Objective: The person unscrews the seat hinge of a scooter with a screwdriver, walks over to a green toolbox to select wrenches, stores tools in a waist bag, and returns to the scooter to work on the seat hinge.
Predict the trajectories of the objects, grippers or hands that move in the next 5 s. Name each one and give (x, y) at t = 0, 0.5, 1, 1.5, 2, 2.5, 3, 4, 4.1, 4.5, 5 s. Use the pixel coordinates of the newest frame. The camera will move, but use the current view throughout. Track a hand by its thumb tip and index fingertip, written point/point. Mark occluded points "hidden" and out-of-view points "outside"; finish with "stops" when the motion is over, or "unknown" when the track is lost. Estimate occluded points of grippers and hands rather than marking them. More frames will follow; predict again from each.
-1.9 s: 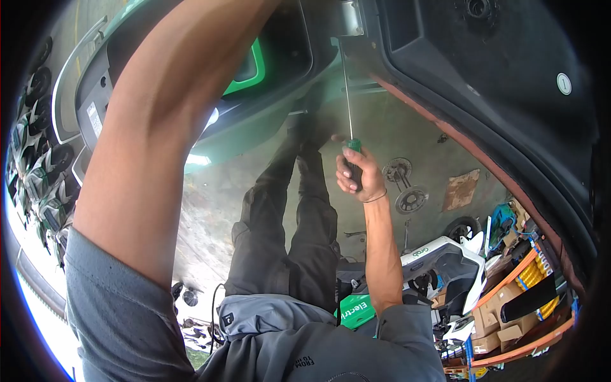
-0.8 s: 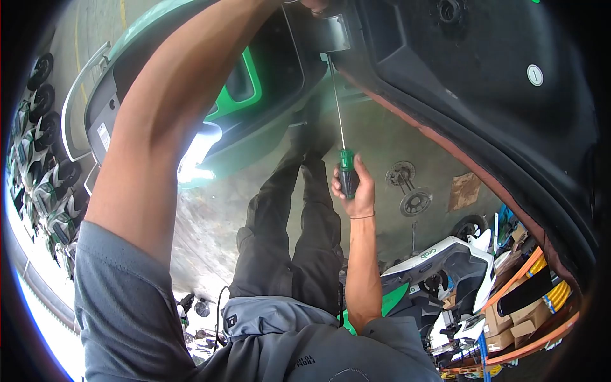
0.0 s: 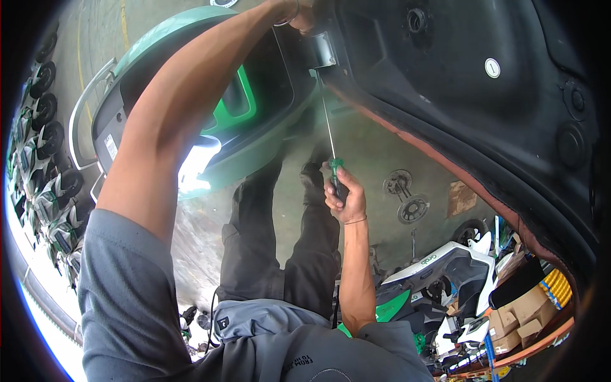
green-handled screwdriver: (333, 151) (337, 150) (342, 153) (342, 154) (346, 150) (340, 148) (341, 149) (336, 146) (337, 145) (333, 147) (308, 229)
left hand: (301, 35)/(293, 27) (314, 37)/(295, 27) (310, 38)/(295, 24) (301, 28)/(297, 24) (305, 30)/(298, 29) (304, 28)/(298, 28) (302, 29)/(299, 29) (296, 6)/(299, 12) (294, 2)/(296, 8) outside (94, 223)/(108, 213)
right hand: (346, 169)/(327, 169) (361, 172)/(345, 169) (348, 181)/(358, 173) (351, 184)/(353, 176) (363, 184)/(358, 178) (347, 179)/(353, 173) (355, 181)/(353, 175) (353, 178)/(347, 172) (353, 181)/(350, 174) (353, 178)/(343, 174) (322, 252)/(312, 248)

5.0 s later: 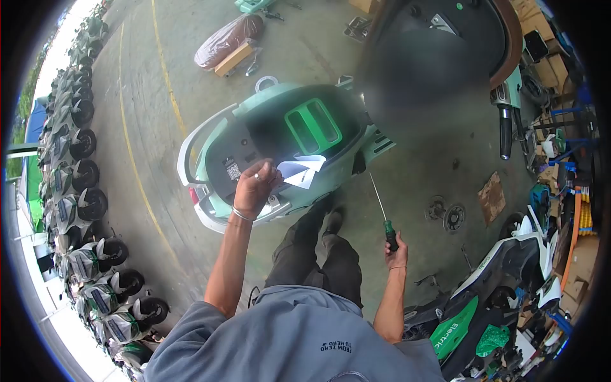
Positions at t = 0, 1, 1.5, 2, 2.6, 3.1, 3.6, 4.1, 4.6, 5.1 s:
green-handled screwdriver: (386, 218) (132, 225) (107, 175) (102, 91) outside outside outside (330, 3) stops
left hand: (267, 164)/(274, 165) (132, 286)/(139, 283) (115, 227)/(125, 228) (101, 116)/(111, 119) outside/(199, 2) outside outside outside/(333, 5) stops
right hand: (400, 232)/(391, 233) (143, 245)/(143, 235) (107, 179)/(112, 185) (99, 100)/(108, 97) (185, 3)/(197, 3) outside outside/(365, 5) (365, 38)/(368, 35) (373, 42)/(373, 43) (369, 38)/(376, 37)

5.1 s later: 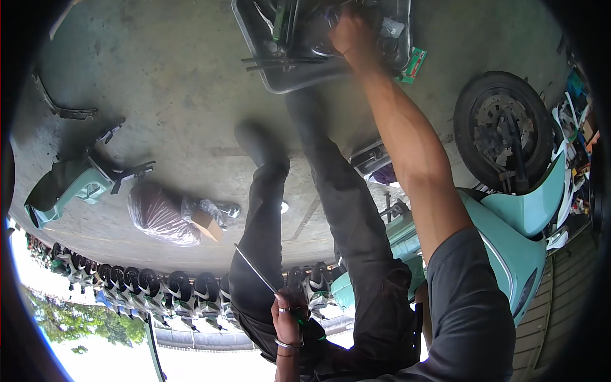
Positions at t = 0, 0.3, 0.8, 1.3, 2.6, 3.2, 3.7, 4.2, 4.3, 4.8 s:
green-handled screwdriver: (278, 295) (287, 290) (288, 307) (280, 308) (278, 298) (280, 315) (286, 290) stops
bunch of small steel wrenches: hidden hidden (360, 51) (347, 56) (270, 46) (316, 64) (288, 13) (322, 26) (323, 26) (331, 32)
black T-handle socket wrenches: (287, 46) (287, 46) (287, 46) (287, 46) (255, 31) (270, 38) stops
left hand: (275, 293)/(300, 296) (282, 290)/(307, 293) (283, 304)/(308, 307) (276, 304)/(299, 306) (276, 294)/(296, 300) (278, 312)/(299, 309) (285, 288)/(304, 290) stops
right hand: (331, 29)/(346, 10) (331, 28)/(346, 19) (365, 50)/(358, 45) (345, 39)/(335, 34) (265, 48)/(272, 40) (311, 66)/(316, 63) (295, 24)/(295, 7) (323, 35)/(330, 19) (324, 36)/(331, 18) (326, 39)/(339, 33)

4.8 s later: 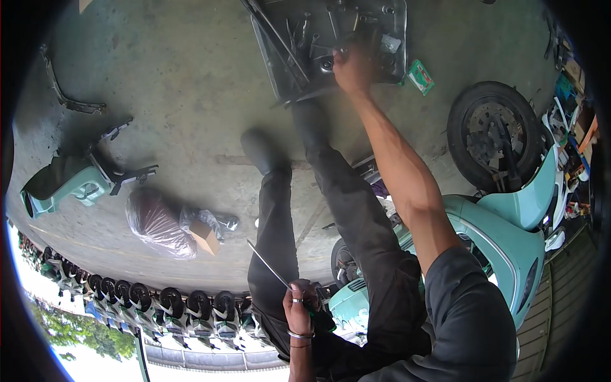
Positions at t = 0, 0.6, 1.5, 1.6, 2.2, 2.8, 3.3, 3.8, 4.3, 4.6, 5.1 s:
green-handled screwdriver: (291, 288) (290, 285) (291, 301) (291, 303) outside outside (297, 368) (305, 353) (314, 345) (325, 335) (352, 330)
bunch of small steel wrenches: (338, 46) (309, 28) (336, 28) (331, 28) outside outside (275, 370) (297, 354) (309, 347) (322, 338) (351, 332)
left hand: (292, 284)/(309, 287) (289, 279)/(306, 282) (291, 296)/(309, 300) (291, 299)/(309, 302) outside outside (290, 369)/(291, 367) (300, 353)/(300, 352) (311, 346)/(311, 345) (323, 336)/(322, 335) (352, 330)/(351, 330)
right hand: (334, 52)/(344, 47) (309, 38)/(315, 30) (328, 35)/(339, 25) (321, 40)/(332, 27) outside outside (266, 371)/(271, 367) (294, 356)/(294, 353) (306, 349)/(307, 346) (319, 342)/(321, 340) (348, 336)/(350, 334)

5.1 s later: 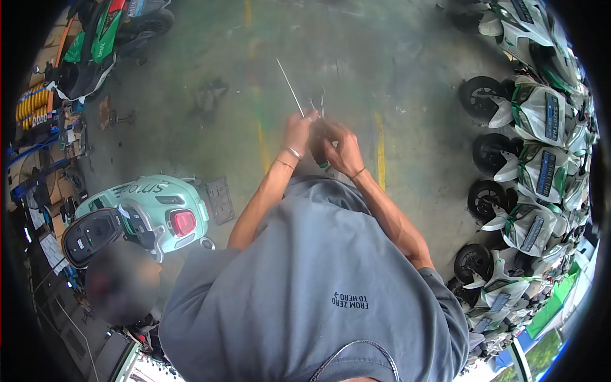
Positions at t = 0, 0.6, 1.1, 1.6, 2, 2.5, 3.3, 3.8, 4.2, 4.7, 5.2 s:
green-handled screwdriver: (304, 117) outside outside hidden hidden hidden hidden hidden hidden hidden hidden
bunch of small steel wrenches: (319, 113) outside outside hidden hidden hidden hidden hidden hidden hidden hidden
left hand: (314, 112)/(318, 112) outside outside unknown
right hand: (324, 137)/(323, 121) outside outside unknown

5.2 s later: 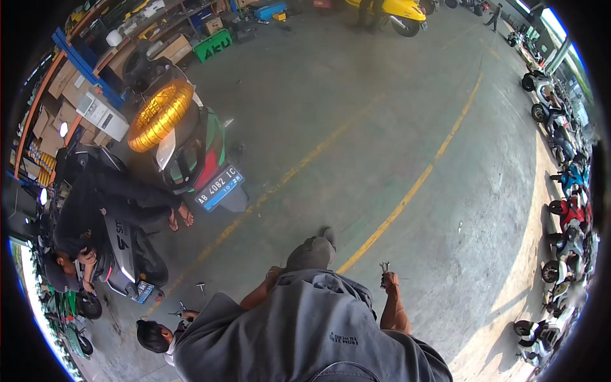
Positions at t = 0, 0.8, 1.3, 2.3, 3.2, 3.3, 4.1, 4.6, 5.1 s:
green-handled screwdriver: (263, 251) (286, 118) (277, 92) (227, 14) (199, 20) (196, 21) (192, 39) stops
bunch of small steel wrenches: (386, 271) (373, 111) (342, 70) (235, 8) (202, 17) (198, 21) (193, 39) (192, 43) (194, 44)
left hand: (287, 269)/(284, 271) (290, 119)/(293, 126) (281, 90)/(279, 98) (226, 12)/(231, 16) (200, 18)/(203, 19) (195, 21)/(198, 21) (192, 39)/(194, 39) stops
right hand: (385, 272)/(381, 277) (371, 112)/(371, 115) (342, 70)/(342, 72) (238, 7)/(238, 9) (206, 13)/(207, 15) (206, 13)/(207, 14) (209, 32)/(209, 30) (211, 38)/(210, 38) (217, 42)/(216, 42)

